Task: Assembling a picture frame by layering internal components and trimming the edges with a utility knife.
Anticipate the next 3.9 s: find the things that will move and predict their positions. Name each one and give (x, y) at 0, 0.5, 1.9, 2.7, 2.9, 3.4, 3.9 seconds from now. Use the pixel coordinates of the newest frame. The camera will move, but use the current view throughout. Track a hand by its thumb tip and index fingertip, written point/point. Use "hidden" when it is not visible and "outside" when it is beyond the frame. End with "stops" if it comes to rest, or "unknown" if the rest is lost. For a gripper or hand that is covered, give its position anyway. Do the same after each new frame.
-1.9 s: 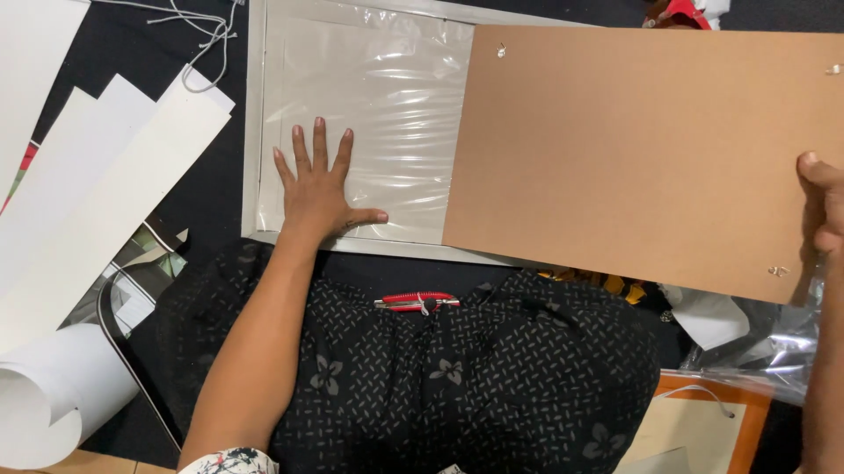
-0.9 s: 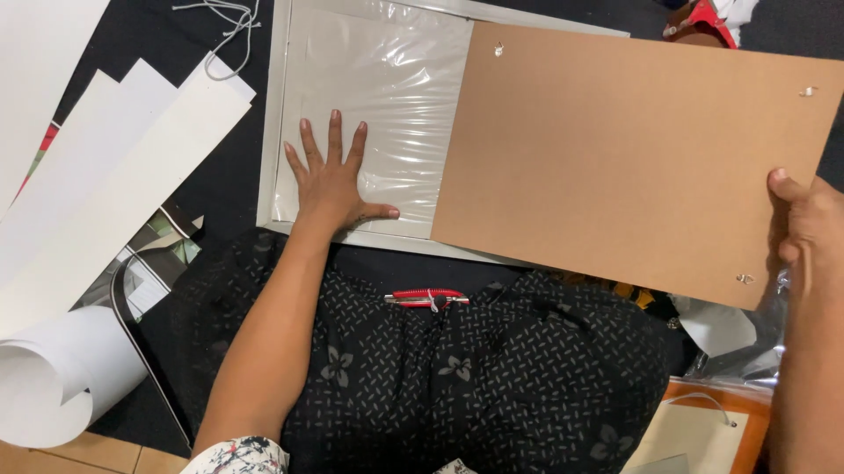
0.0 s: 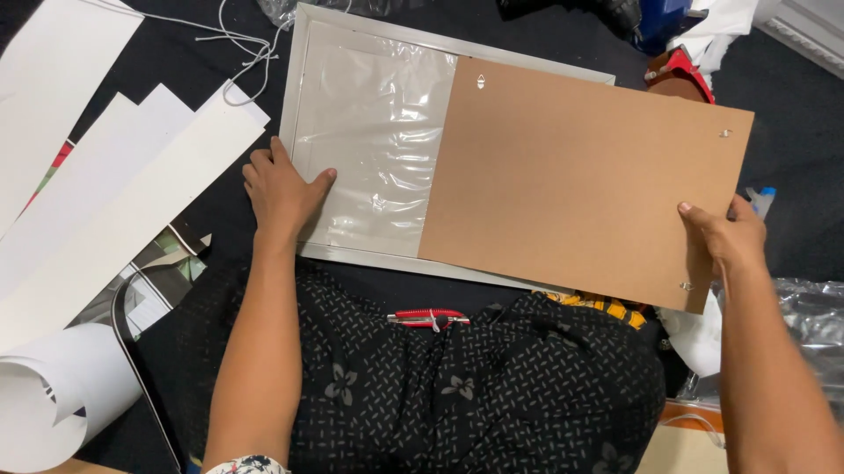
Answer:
brown backing board: (583, 182) (573, 178) (555, 172) (547, 174) (544, 174) (538, 171) (541, 168)
white picture frame: (438, 158) (439, 158) (425, 157) stops
left hand: (332, 169)/(273, 140) (331, 175)/(274, 144) (321, 174)/(264, 148) (320, 176)/(264, 150) (320, 176)/(265, 149) (319, 176)/(264, 148) (340, 156)/(275, 101)
right hand: (684, 207)/(705, 193) (664, 209)/(699, 186) (646, 203)/(674, 184) (622, 193)/(682, 184) (620, 193)/(685, 185) (614, 189)/(679, 181) (641, 174)/(673, 193)

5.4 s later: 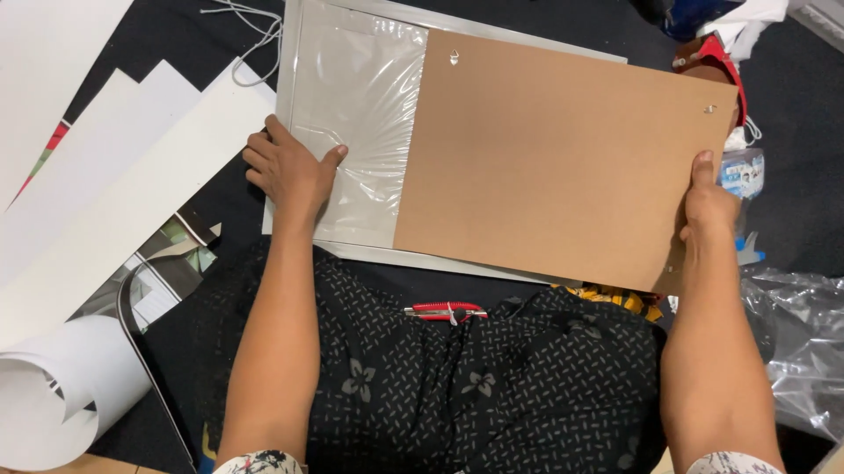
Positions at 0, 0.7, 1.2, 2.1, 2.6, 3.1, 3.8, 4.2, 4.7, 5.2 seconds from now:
brown backing board: (561, 161) (565, 126) (744, 112) (730, 152) (721, 157) (636, 89) (519, 148) (510, 163) (506, 158) (504, 151)
left hand: (344, 149)/(273, 122) (346, 150)/(275, 124) (445, 283)/(453, 254) (466, 286)/(468, 242) (540, 306)/(556, 267) (421, 166)/(395, 125) (340, 163)/(320, 121) (346, 143)/(318, 109) (320, 139)/(257, 120) (318, 138)/(274, 119)
right hand: (707, 147)/(708, 197) (717, 137)/(698, 182) (810, 161)/(731, 141) (836, 201)/(753, 160) outside/(778, 159) outside/(777, 151) (667, 133)/(650, 183) (656, 148)/(650, 198) (621, 158)/(635, 183) (618, 153)/(632, 183)

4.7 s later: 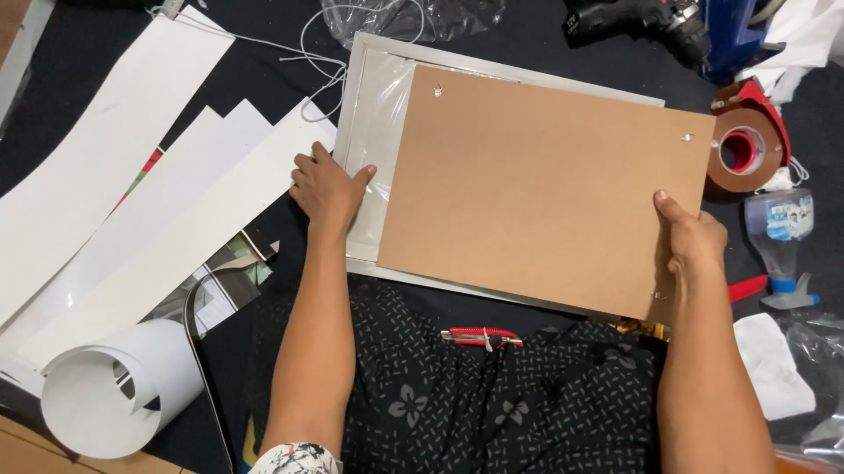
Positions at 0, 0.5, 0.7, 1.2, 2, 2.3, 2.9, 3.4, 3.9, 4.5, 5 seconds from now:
brown backing board: (543, 188) (541, 182) (545, 180) (521, 174) (511, 174) (507, 175) (506, 171) (505, 173) (495, 173) (492, 178) (486, 168)
left hand: (371, 167)/(317, 149) (369, 166)/(332, 149) (371, 166)/(335, 151) (366, 159)/(337, 151) (371, 160)/(332, 129) (389, 155)/(367, 149) (378, 165)/(360, 165) (379, 165)/(353, 161) (361, 167)/(333, 156) (368, 165)/(330, 156) (358, 174)/(325, 166)
right hand: (659, 192)/(674, 216) (656, 187)/(671, 216) (654, 190)/(670, 216) (609, 202)/(645, 201) (598, 199)/(629, 214) (599, 200)/(640, 223) (598, 198)/(638, 220) (590, 200)/(655, 197) (571, 206)/(638, 188) (580, 213)/(635, 193) (569, 246)/(638, 199)

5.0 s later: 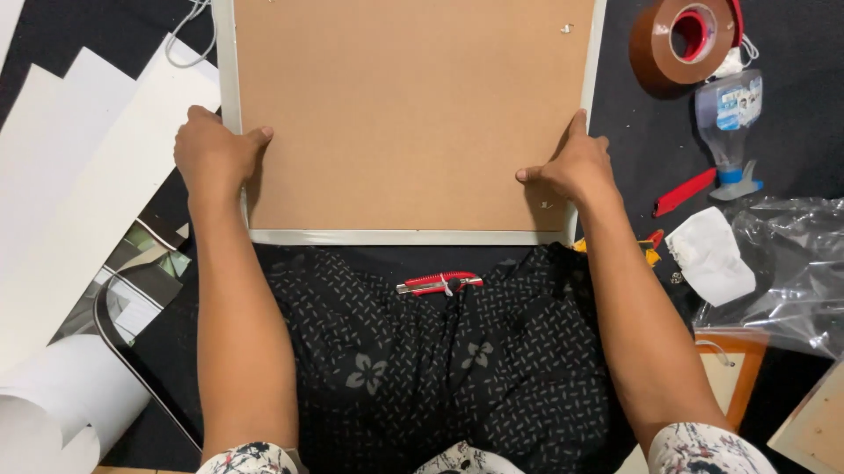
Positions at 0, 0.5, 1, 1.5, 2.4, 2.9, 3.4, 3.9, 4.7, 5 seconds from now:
brown backing board: (411, 99) (410, 100) (423, 112) (417, 105) (420, 102) (429, 98) (424, 100) (412, 101) (411, 111) (411, 111)
white picture frame: (411, 99) (410, 100) (423, 112) (418, 104) (408, 105) stops
left hand: (260, 129)/(215, 125) (263, 129)/(210, 117) (240, 122)/(222, 126) (274, 108)/(221, 69) (595, 116)/(554, 28) (606, 109)/(563, 30) (602, 110)/(559, 33) (587, 109)/(547, 30) (480, 248)/(501, 214) (487, 250)/(504, 221)
right hand: (515, 178)/(585, 112) (514, 170)/(577, 115) (522, 176)/(583, 121) (557, 155)/(571, 131) (616, 163)/(606, 170) (572, 189)/(586, 206) (583, 190)/(595, 206) (577, 186)/(590, 204) (546, 233)/(569, 219) (542, 227)/(564, 210)

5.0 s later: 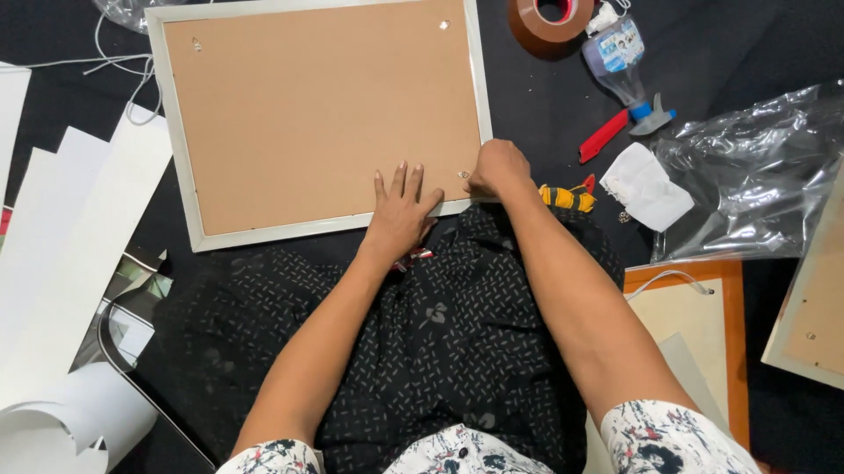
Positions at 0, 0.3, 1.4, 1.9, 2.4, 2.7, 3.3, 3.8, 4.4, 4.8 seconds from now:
red utility knife with metal tip: (413, 258) (413, 258) (413, 258) (413, 258) (382, 268) (382, 238) (373, 214) (370, 212) (361, 211) (348, 218)
left hand: (433, 222)/(439, 191) (433, 220)/(434, 190) (343, 81)/(291, 31) (310, 197)/(268, 153) (307, 197)/(263, 154) (305, 199)/(260, 156) (325, 211)/(256, 156) (326, 211)/(259, 155) (324, 209)/(258, 156) (226, 225)/(181, 221)
right hand: (470, 186)/(489, 170) (487, 169)/(484, 168) (427, 164)/(452, 100) (427, 163)/(453, 99) (393, 265)/(387, 251) (405, 256)/(385, 232) (367, 217)/(378, 208) (365, 216)/(376, 208) (356, 218)/(366, 211) (337, 225)/(350, 215)

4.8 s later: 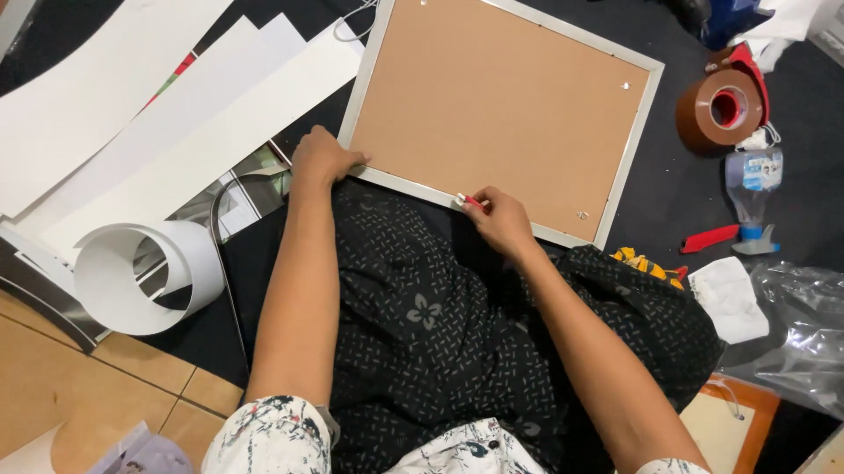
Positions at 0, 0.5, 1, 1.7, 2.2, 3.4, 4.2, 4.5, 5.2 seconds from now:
red utility knife with metal tip: (475, 204) (400, 177) (396, 170) (389, 134) (369, 115) (430, 20) (410, 7) (407, 14) (405, 17)
left hand: (366, 160)/(324, 139) (365, 160)/(325, 135) (364, 158)/(326, 136) (357, 142)/(334, 137) (356, 137)/(336, 134) (462, 101)/(422, 41) (457, 91)/(428, 46) (460, 102)/(430, 50) (463, 108)/(430, 53)
right hand: (463, 205)/(473, 202) (397, 179)/(406, 176) (395, 169)/(404, 168) (390, 138)/(399, 135) (372, 116)/(380, 116) (432, 35)/(429, 17) (410, 18)/(412, 17) (414, 25)/(412, 20) (411, 23)/(416, 28)

